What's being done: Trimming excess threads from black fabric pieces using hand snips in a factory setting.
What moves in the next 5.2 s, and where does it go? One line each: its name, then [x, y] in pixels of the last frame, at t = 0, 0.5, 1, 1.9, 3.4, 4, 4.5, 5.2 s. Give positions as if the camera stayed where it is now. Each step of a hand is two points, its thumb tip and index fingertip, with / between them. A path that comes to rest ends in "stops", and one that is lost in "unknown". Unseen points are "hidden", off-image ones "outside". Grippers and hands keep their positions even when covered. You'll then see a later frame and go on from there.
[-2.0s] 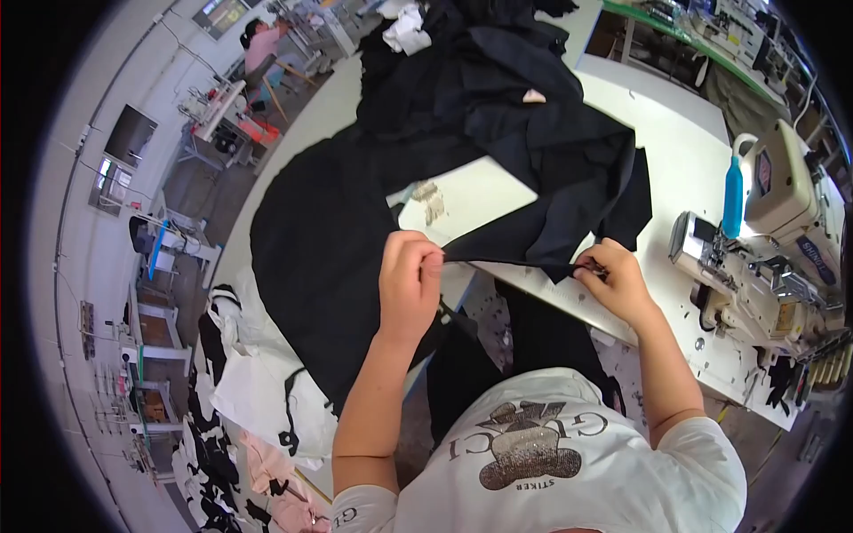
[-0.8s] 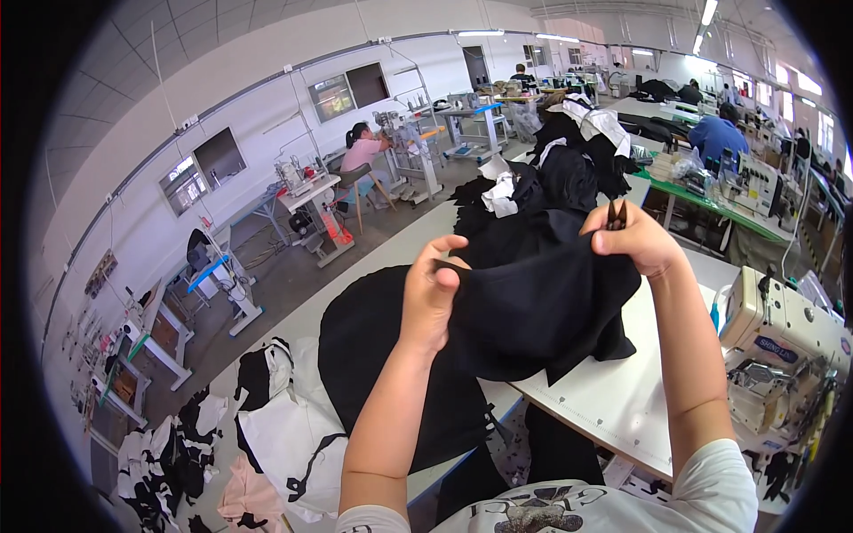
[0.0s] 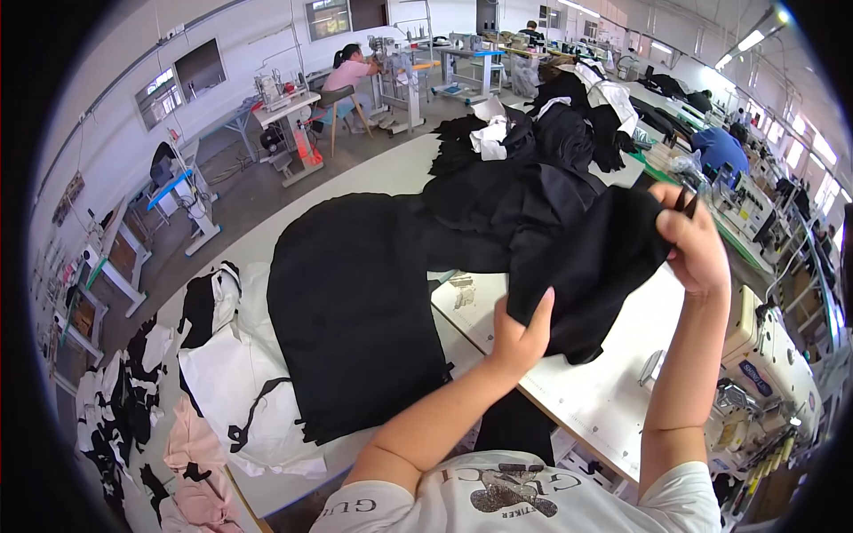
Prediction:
black thread snips: [685, 205] [649, 213] [604, 222] [437, 404] hidden hidden [772, 226] [329, 421]
black fabric panel: [586, 273] [632, 296] [485, 180] [354, 320] [361, 303] [361, 303] [361, 303] hidden
black fabric panel: hidden hidden [502, 282] [502, 282] [547, 314] [549, 252] [561, 213] [364, 297]
left hand: [552, 292]/[554, 278] [533, 291]/[528, 280] [378, 88]/[402, 69] [333, 414]/[330, 421] [444, 372]/[456, 361] [521, 273]/[522, 261] [432, 148]/[438, 141] [309, 277]/[322, 273]
right hand: [659, 220]/[645, 210] [754, 243]/[737, 222] [560, 247]/[557, 224] [438, 404]/[419, 392] [472, 356]/[470, 327] [607, 173]/[609, 156] [748, 212]/[749, 196] [327, 431]/[329, 416]

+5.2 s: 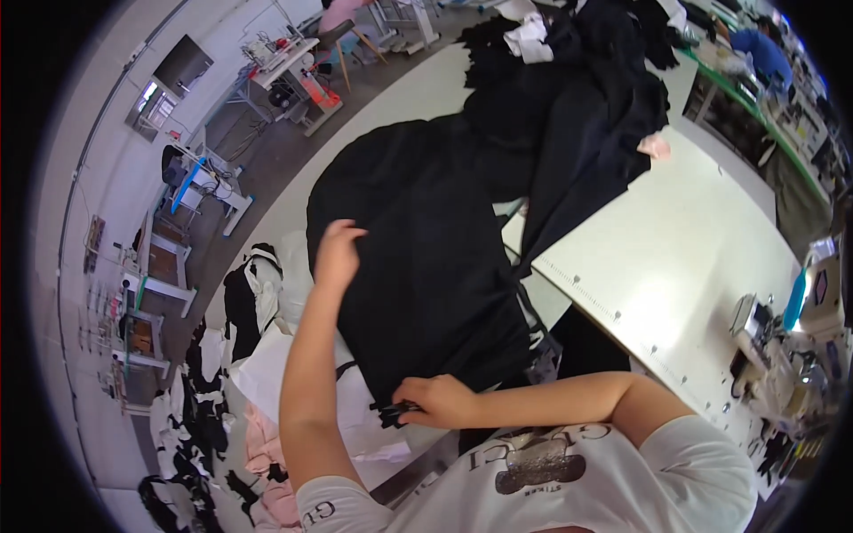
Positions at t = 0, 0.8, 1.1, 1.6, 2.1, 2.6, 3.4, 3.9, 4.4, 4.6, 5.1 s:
black thread snips: [404, 408] [527, 311] [518, 301] [536, 288] [582, 292] [755, 318] [825, 190] [597, 327] [435, 373] [404, 378] [488, 358]
black fabric panel: [580, 167] [580, 167] [580, 167] [588, 193] [619, 196] [633, 232] [691, 166] [647, 230] [417, 116] [407, 244] [414, 258]
left hand: [349, 241]/[362, 232] [512, 330]/[527, 288] [514, 331]/[521, 283] [506, 323]/[513, 290] [550, 312]/[534, 256] [704, 330]/[700, 285] [618, 165]/[632, 158] [444, 116]/[460, 110] [308, 95]/[316, 88] [292, 192]/[295, 175] [484, 299]/[493, 297]
right hand: [404, 420]/[403, 402] [537, 320]/[530, 326] [521, 309]/[520, 315] [532, 296]/[528, 282] [580, 305]/[579, 286] [727, 303]/[740, 295] [811, 191]/[822, 173] unknown

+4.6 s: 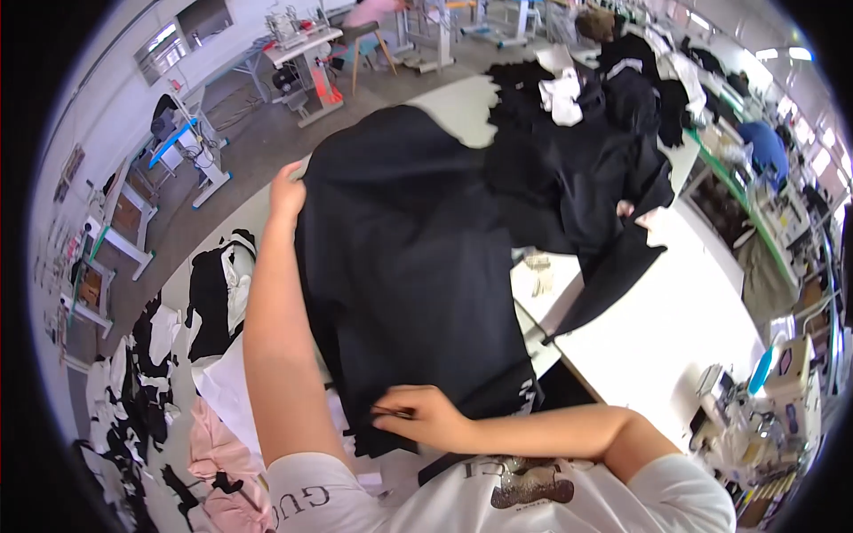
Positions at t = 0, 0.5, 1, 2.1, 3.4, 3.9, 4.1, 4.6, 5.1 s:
black thread snips: [397, 413] [482, 399] [548, 382] [590, 331] [757, 431] [784, 387] [793, 398] [596, 419] [368, 454]
black fabric panel: [413, 273] [426, 291] [426, 291] [426, 291] [426, 291] [426, 291] [426, 291] [426, 291] hidden
black fabric panel: [610, 273] [610, 273] [610, 273] [625, 289] [649, 340] [623, 322] [628, 318] [536, 223] [420, 291]
left hand: [286, 186]/[293, 169] [477, 339]/[485, 338] [511, 353]/[514, 349] [553, 370]/[577, 352] [567, 255]/[583, 251] [554, 264]/[575, 263] [558, 264]/[562, 266] [431, 64]/[444, 58] [335, 250]/[348, 242]
right hand: [380, 434]/[376, 421] [481, 453]/[467, 444] [559, 377]/[538, 387] [595, 339]/[583, 328] [752, 409]/[754, 401] [776, 368]/[778, 350] [783, 386]/[788, 366] [573, 448]/[583, 430] [364, 466]/[366, 455]

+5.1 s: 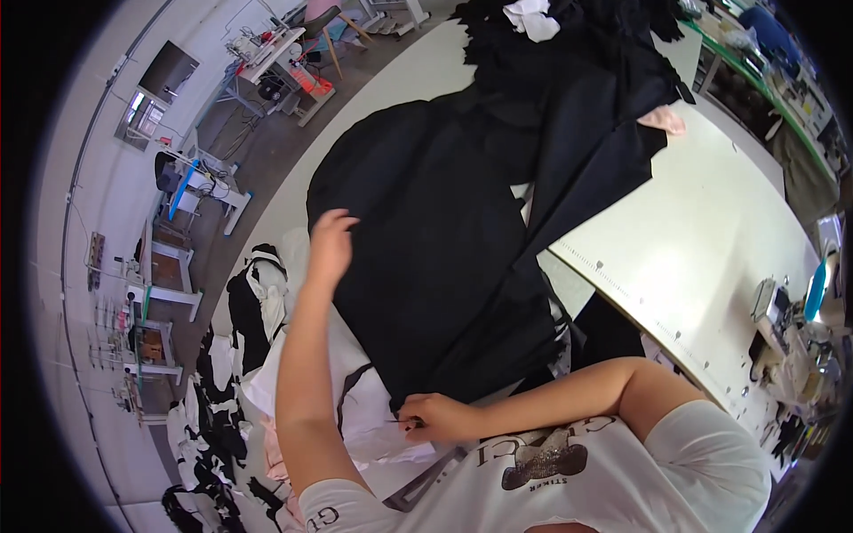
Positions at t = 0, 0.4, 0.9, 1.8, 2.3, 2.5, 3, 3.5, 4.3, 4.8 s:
black thread snips: [413, 424] [477, 384] [559, 322] [671, 316] [784, 319] [768, 309] [796, 352] hidden [409, 405] [458, 382]
black fabric panel: [586, 167] [586, 167] [586, 167] [614, 208] [656, 207] [648, 214] [685, 243] [664, 194] [425, 248] [426, 245]
left hand: [348, 232]/[357, 220] [506, 274]/[513, 266] [545, 333]/[557, 298] [606, 321]/[609, 259] [662, 254]/[664, 227] [723, 314]/[712, 274] [679, 233]/[687, 234] [508, 93]/[515, 89] [335, 222]/[345, 201] [523, 288]/[526, 267]
right hand: [410, 437]/[412, 425] [525, 399]/[515, 408] [565, 319]/[560, 319] [658, 320]/[662, 305] [762, 305]/[770, 295] [741, 293]/[756, 291] [779, 338]/[788, 325] unknown

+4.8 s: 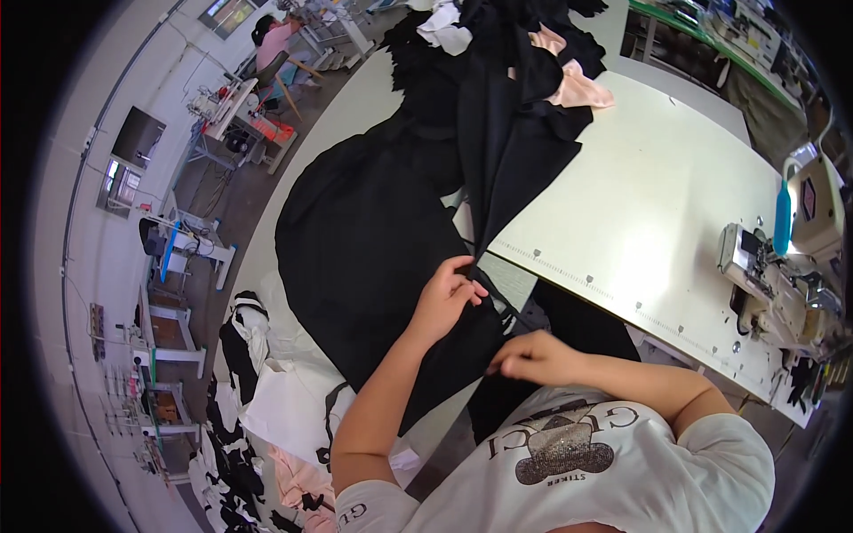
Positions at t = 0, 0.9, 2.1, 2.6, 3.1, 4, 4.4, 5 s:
black thread snips: [423, 383] [505, 308] [746, 270] [744, 300] [418, 399] [542, 387] [548, 346] [524, 309]
black fabric panel: [513, 160] [509, 184] [565, 197] [554, 180] [352, 238] [383, 289] stops
left hand: [469, 286]/[469, 266] [489, 332]/[492, 300] [457, 129]/[465, 123] [482, 112]/[483, 106] [250, 209]/[254, 192] [475, 288]/[481, 282] [512, 312]/[513, 302] [514, 328]/[525, 286]
right hand: [501, 371]/[491, 370] [511, 312]/[510, 307] [718, 268]/[730, 265] [733, 318]/[729, 311] [421, 400]/[409, 395] [530, 401]/[524, 393] [555, 335]/[538, 345] [532, 306]/[531, 314]

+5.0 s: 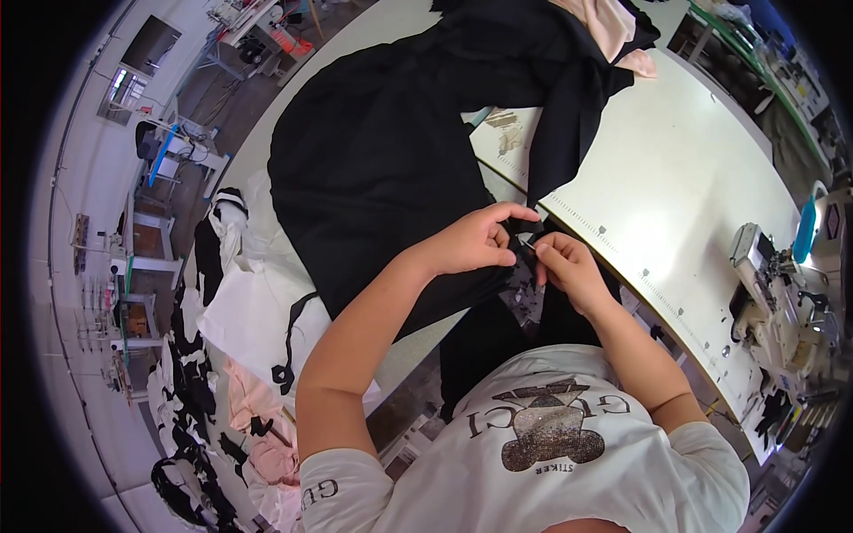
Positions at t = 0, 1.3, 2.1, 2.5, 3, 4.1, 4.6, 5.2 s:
black thread snips: [529, 247] [598, 252] [597, 253] [626, 219] [661, 204] [398, 383] [401, 373] [385, 375]
black fabric panel: [566, 127] [592, 138] [588, 127] [588, 119] [598, 111] [526, 135] stops
left hand: [516, 263]/[536, 222] [574, 246]/[581, 228] [596, 267]/[607, 235] [608, 262]/[623, 239] [329, 330]/[329, 319] [361, 375]/[362, 363] [375, 367]/[378, 366] [379, 373]/[383, 376]
right hand: [539, 245]/[535, 255] [611, 247]/[602, 264] [601, 241]/[598, 257] [630, 216]/[616, 206] [645, 207]/[645, 199] [388, 372]/[392, 389] [395, 364]/[398, 382] [385, 368]/[396, 381]

